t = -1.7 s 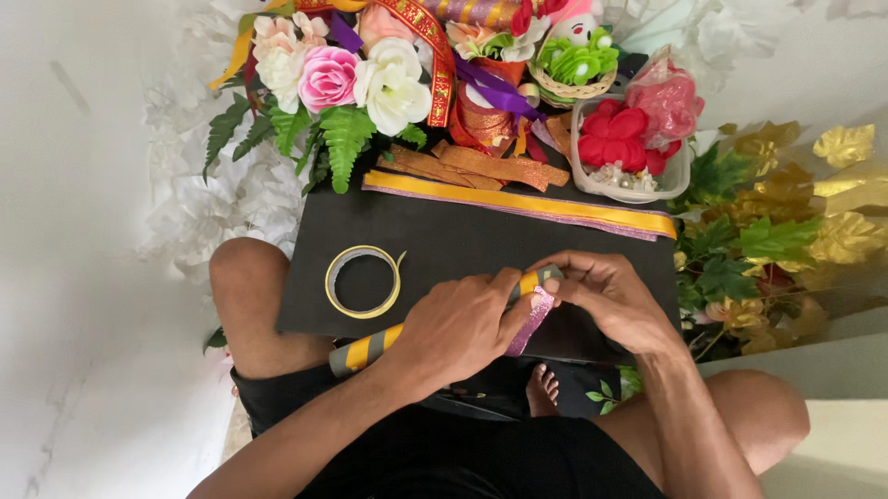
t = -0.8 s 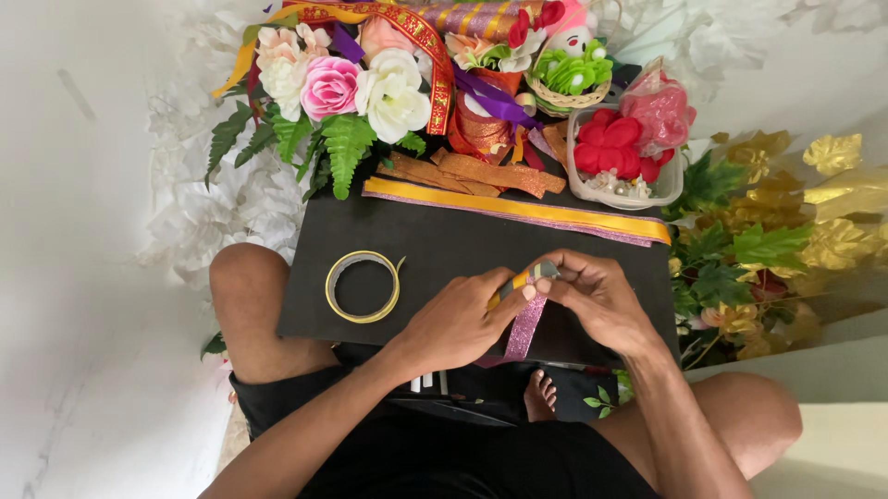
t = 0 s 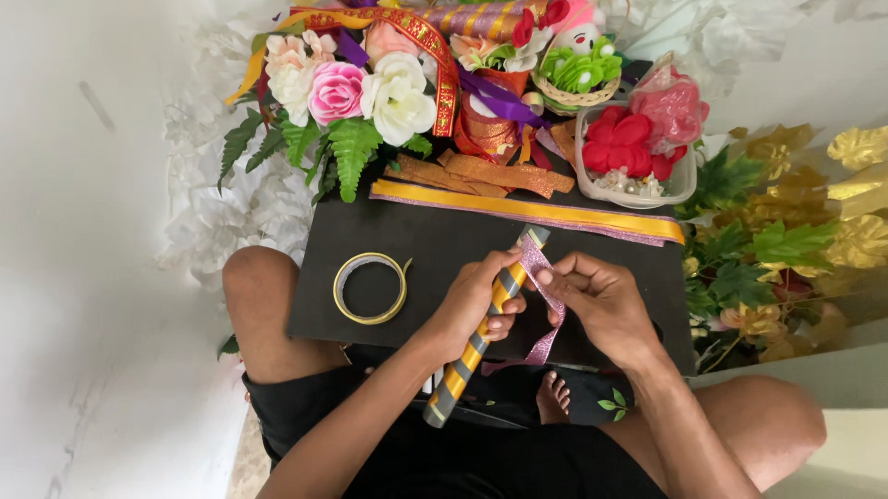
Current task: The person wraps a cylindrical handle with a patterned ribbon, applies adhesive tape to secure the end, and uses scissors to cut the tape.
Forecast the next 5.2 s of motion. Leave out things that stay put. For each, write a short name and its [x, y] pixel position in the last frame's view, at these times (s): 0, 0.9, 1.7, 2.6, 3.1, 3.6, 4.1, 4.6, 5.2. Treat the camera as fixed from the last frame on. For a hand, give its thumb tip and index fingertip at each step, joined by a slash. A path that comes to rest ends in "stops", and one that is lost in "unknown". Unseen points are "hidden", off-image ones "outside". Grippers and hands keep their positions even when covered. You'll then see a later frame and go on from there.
gray cylindrical handle with yellow spiral stripes: [484, 327] [499, 327] [504, 328] [519, 315] [516, 310] [511, 311] [513, 316] [514, 317] [521, 314]
pink glitter ribbon: [555, 313] [573, 314] [574, 315] [585, 314] [582, 314] [582, 312] [573, 313] [576, 315] [594, 317]
left hand: [520, 249]/[530, 286] [519, 236]/[533, 291] [526, 234]/[533, 291] [546, 234]/[548, 297] [535, 228]/[539, 292] [526, 222]/[532, 288] [527, 225]/[530, 288] [528, 228]/[530, 289] [542, 225]/[555, 301]
right hand: [541, 277]/[539, 283] [542, 275]/[542, 282] [539, 271]/[542, 275] [553, 267]/[548, 261] [550, 266]/[551, 273] [551, 266]/[554, 277] [549, 265]/[552, 276] [549, 266]/[552, 272] [559, 261]/[551, 262]

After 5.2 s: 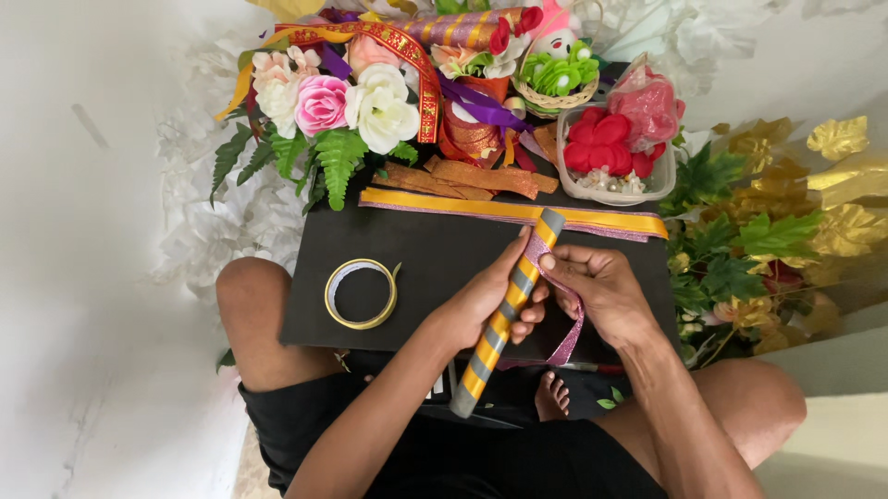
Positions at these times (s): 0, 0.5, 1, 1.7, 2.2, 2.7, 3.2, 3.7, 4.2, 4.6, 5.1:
left hand: [523, 225]/[540, 299] [526, 242]/[526, 302] [509, 229]/[517, 293] [503, 228]/[512, 289] [505, 231]/[511, 291] [515, 235]/[517, 294] [526, 240]/[532, 300] [521, 236]/[525, 297] [502, 227]/[512, 289] stops

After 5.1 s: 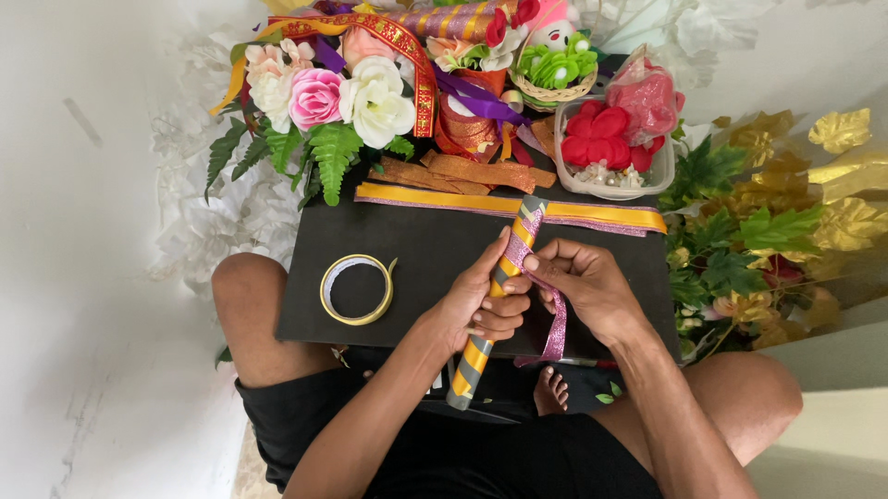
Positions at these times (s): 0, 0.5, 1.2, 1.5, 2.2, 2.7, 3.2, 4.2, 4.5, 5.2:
gray cylindrical handle with yellow spiral stripes: [497, 302] [499, 303] [500, 297] [497, 291] [493, 291] [499, 291] [503, 295] [499, 282] stops
left hand: [502, 228]/[507, 287] [508, 228]/[509, 289] [519, 236]/[520, 294] [510, 230]/[515, 290] [499, 218]/[505, 280] [502, 221]/[509, 281] [509, 227]/[510, 288] [502, 225]/[511, 290] stops

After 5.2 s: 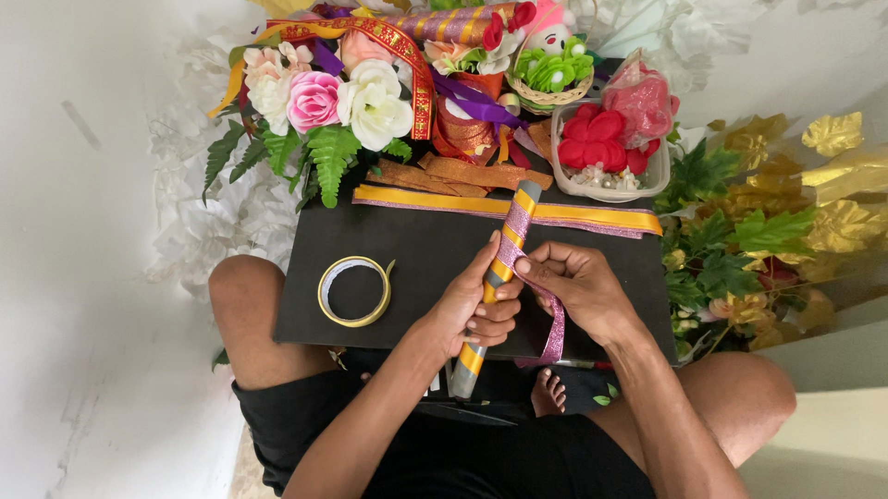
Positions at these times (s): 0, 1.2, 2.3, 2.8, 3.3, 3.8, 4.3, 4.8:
gray cylindrical handle with yellow spiral stripes: [495, 290] [507, 285] [493, 276] [498, 279] [502, 282] [511, 283] [511, 278] [500, 271]
left hand: [493, 231]/[500, 293] [516, 242]/[521, 302] [494, 224]/[502, 288] [495, 226]/[499, 287] [500, 233]/[501, 292] [513, 233]/[528, 300] [522, 243]/[519, 298] [506, 234]/[511, 290]

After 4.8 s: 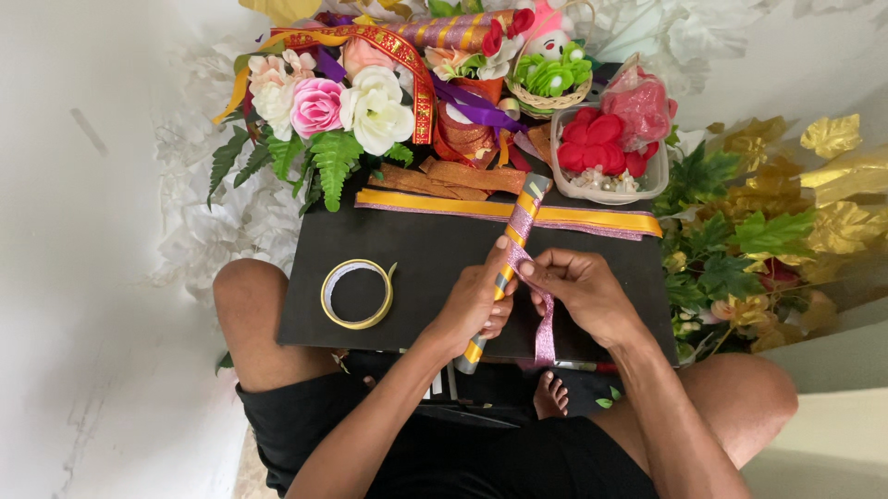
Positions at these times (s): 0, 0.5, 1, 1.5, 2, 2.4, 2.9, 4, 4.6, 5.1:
gray cylindrical handle with yellow spiral stripes: [501, 273] [502, 274] [505, 276] [510, 279] [513, 275] [503, 267] [504, 268] [510, 274] stops
pink glitter ribbon: [548, 305] [557, 307] [558, 309] [568, 313] [565, 314] [561, 309] [556, 308] [553, 311] [552, 329] [555, 318]
left hand: [506, 236]/[511, 292] [500, 229]/[508, 287] [499, 235]/[504, 291] [509, 249]/[526, 292] [519, 245]/[519, 303] [501, 234]/[507, 293] [497, 230]/[506, 293] [498, 240]/[504, 298] [518, 243]/[530, 301] [513, 245]/[517, 299]

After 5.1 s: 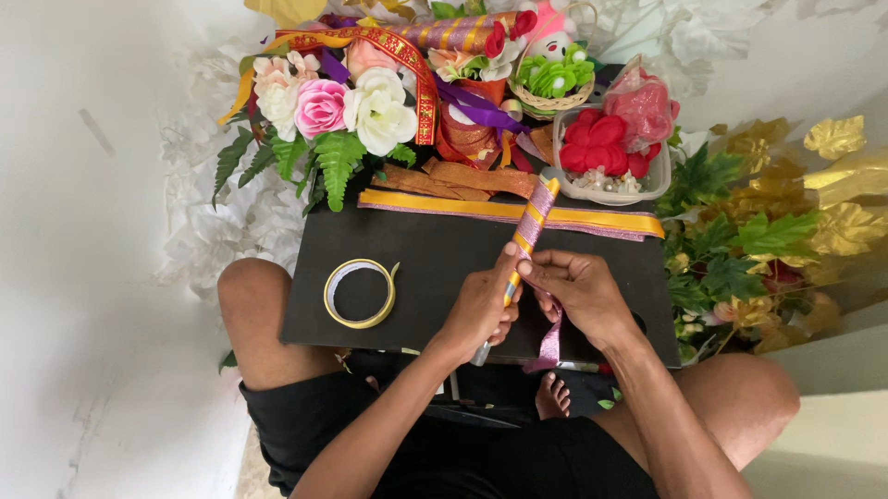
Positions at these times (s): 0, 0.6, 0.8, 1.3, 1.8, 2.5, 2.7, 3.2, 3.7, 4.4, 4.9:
gray cylindrical handle with yellow spiral stripes: [515, 269] [504, 261] [504, 262] [508, 265] [514, 269] [520, 263] [519, 263] [501, 254] stops
left hand: [515, 246]/[518, 299] [495, 233]/[505, 293] [496, 233]/[506, 293] [496, 236]/[508, 294] [500, 240]/[507, 300] [516, 249]/[520, 305] [515, 246]/[517, 303] [493, 233]/[501, 293] stops

